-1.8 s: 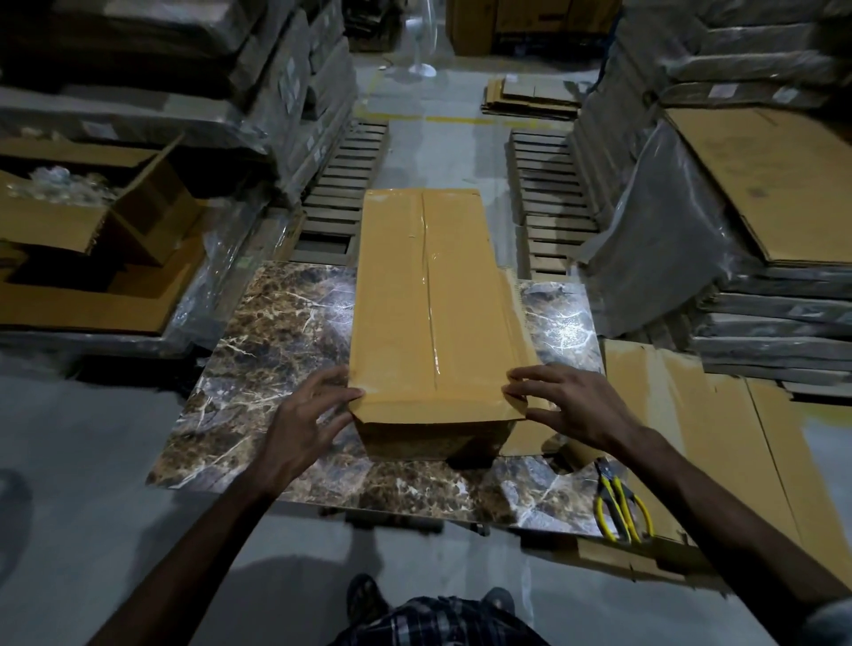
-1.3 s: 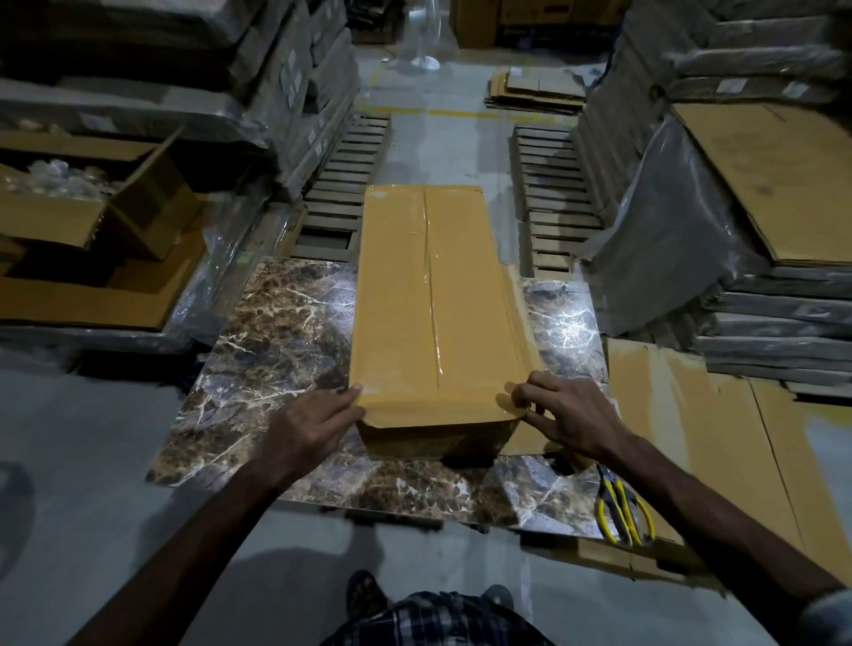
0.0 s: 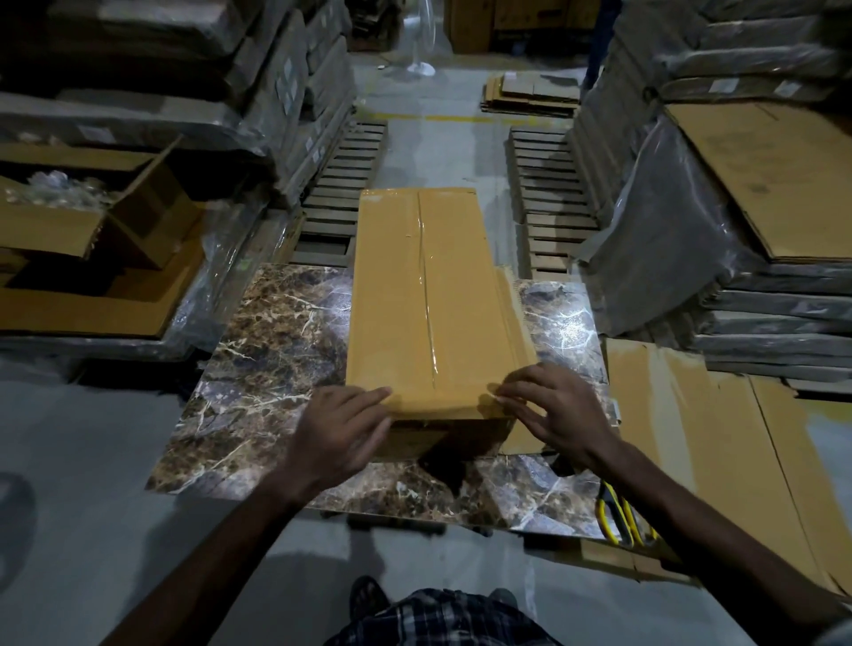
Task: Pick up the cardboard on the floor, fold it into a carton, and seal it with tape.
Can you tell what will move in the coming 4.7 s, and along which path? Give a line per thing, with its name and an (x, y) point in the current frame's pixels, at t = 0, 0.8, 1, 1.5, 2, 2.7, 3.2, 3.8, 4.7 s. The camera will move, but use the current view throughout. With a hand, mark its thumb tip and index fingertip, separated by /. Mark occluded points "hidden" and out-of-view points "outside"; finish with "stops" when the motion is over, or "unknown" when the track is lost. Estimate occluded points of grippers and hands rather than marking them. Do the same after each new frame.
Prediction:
brown cardboard carton: (429, 324) (429, 322) (429, 324) (430, 325) (429, 325) (426, 324) (411, 321) (417, 314) (414, 314)
left hand: (386, 418)/(388, 411) (415, 414)/(416, 408) (385, 413)/(386, 406) (363, 418)/(360, 408) (483, 411)/(485, 387) (357, 415)/(357, 384) (361, 415)/(357, 384) (384, 334)/(359, 328) (386, 275)/(384, 292)
right hand: (501, 397)/(499, 388) (483, 411)/(489, 402) (497, 416)/(502, 408) (514, 415)/(516, 407) (515, 416)/(517, 407) (506, 415)/(510, 405) (491, 398)/(495, 390) (465, 332)/(504, 351) (440, 277)/(467, 312)

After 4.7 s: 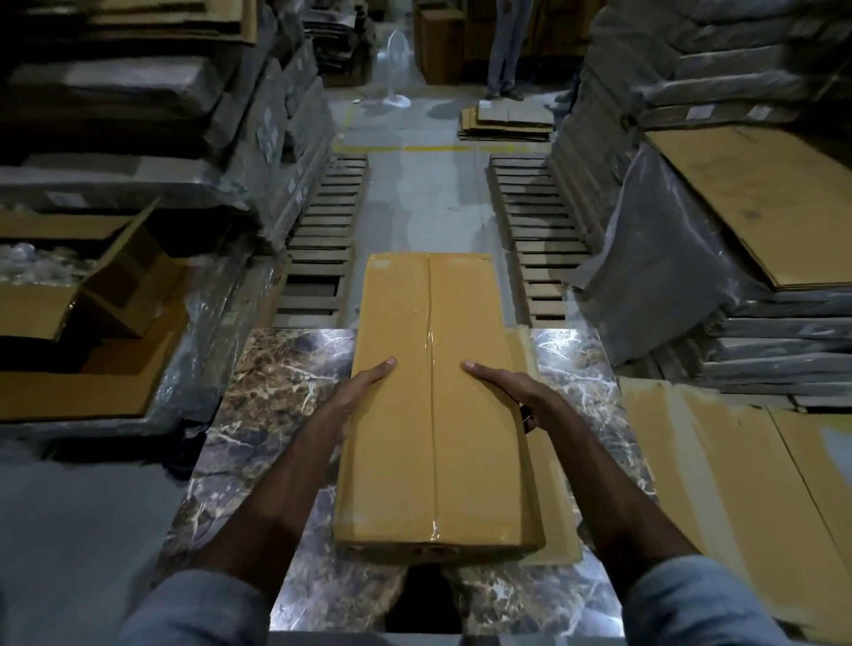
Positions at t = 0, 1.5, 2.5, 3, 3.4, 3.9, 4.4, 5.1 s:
brown cardboard carton: (434, 404) (417, 333) (395, 308) (426, 427) (428, 440) (431, 457) (410, 441) (404, 452)
left hand: (401, 364)/(397, 376) (287, 410)/(297, 389) (316, 372)/(314, 301) (360, 561)/(342, 504) unknown
right hand: (463, 368)/(490, 392) (541, 409)/(529, 381) (468, 350)/(490, 219) (453, 567)/(502, 480) unknown

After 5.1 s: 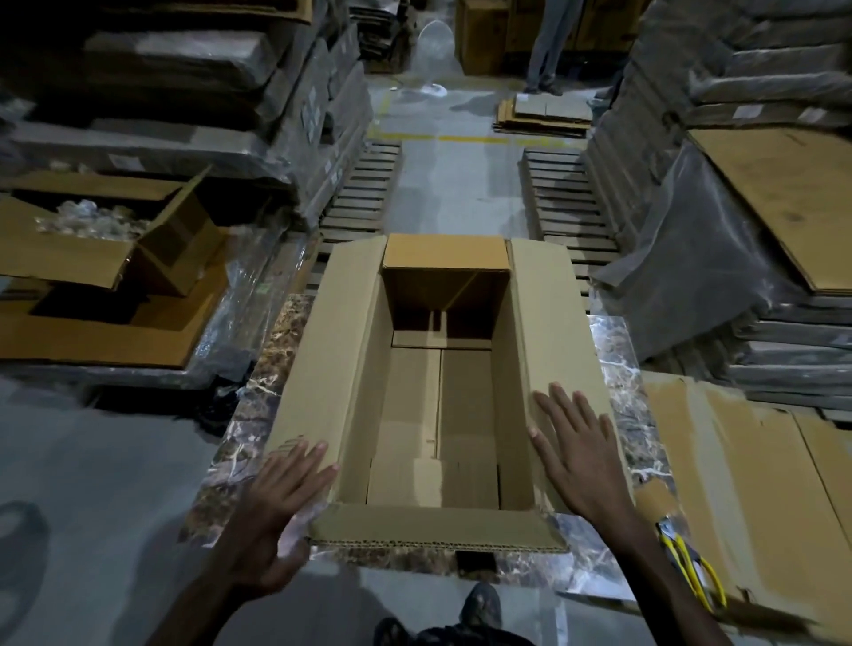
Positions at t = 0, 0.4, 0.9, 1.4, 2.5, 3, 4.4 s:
brown cardboard carton: (439, 397) (440, 391) (440, 389) (442, 388) (442, 384) (438, 407) outside
left hand: (322, 526)/(337, 460) (360, 468)/(335, 447) (363, 439)/(271, 380) (407, 359)/(402, 332) (431, 404)/(356, 340) (407, 438)/(385, 411) outside
right hand: (536, 428)/(537, 392) (544, 434)/(539, 402) (554, 415)/(609, 390) (506, 367)/(499, 342) (472, 403)/(511, 377) (460, 446)/(494, 407) outside

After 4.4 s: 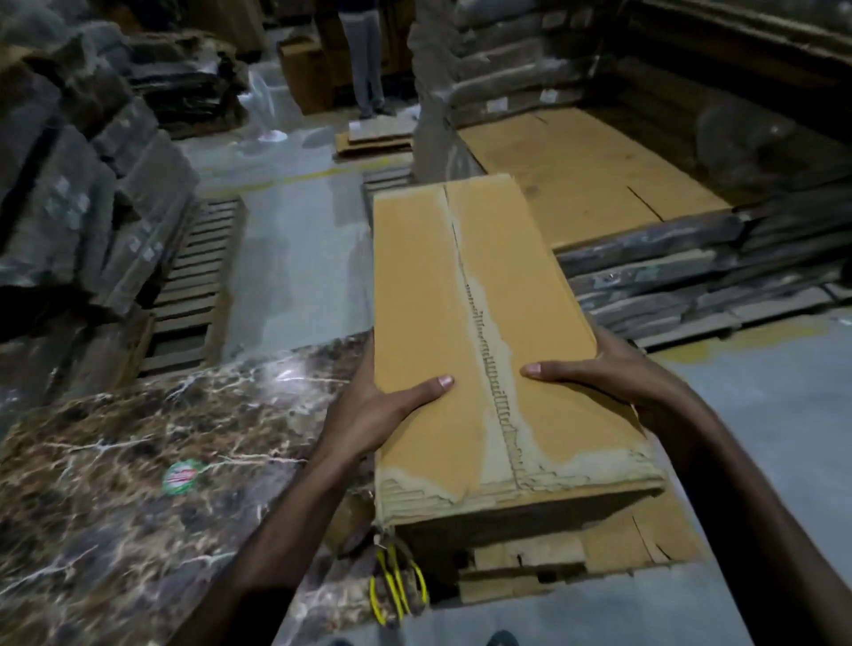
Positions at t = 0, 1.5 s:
brown cardboard carton: (490, 360) (626, 417)
left hand: (453, 379)/(403, 323) (632, 464)/(578, 418)
right hand: (529, 369)/(548, 312) (675, 448)/(678, 411)

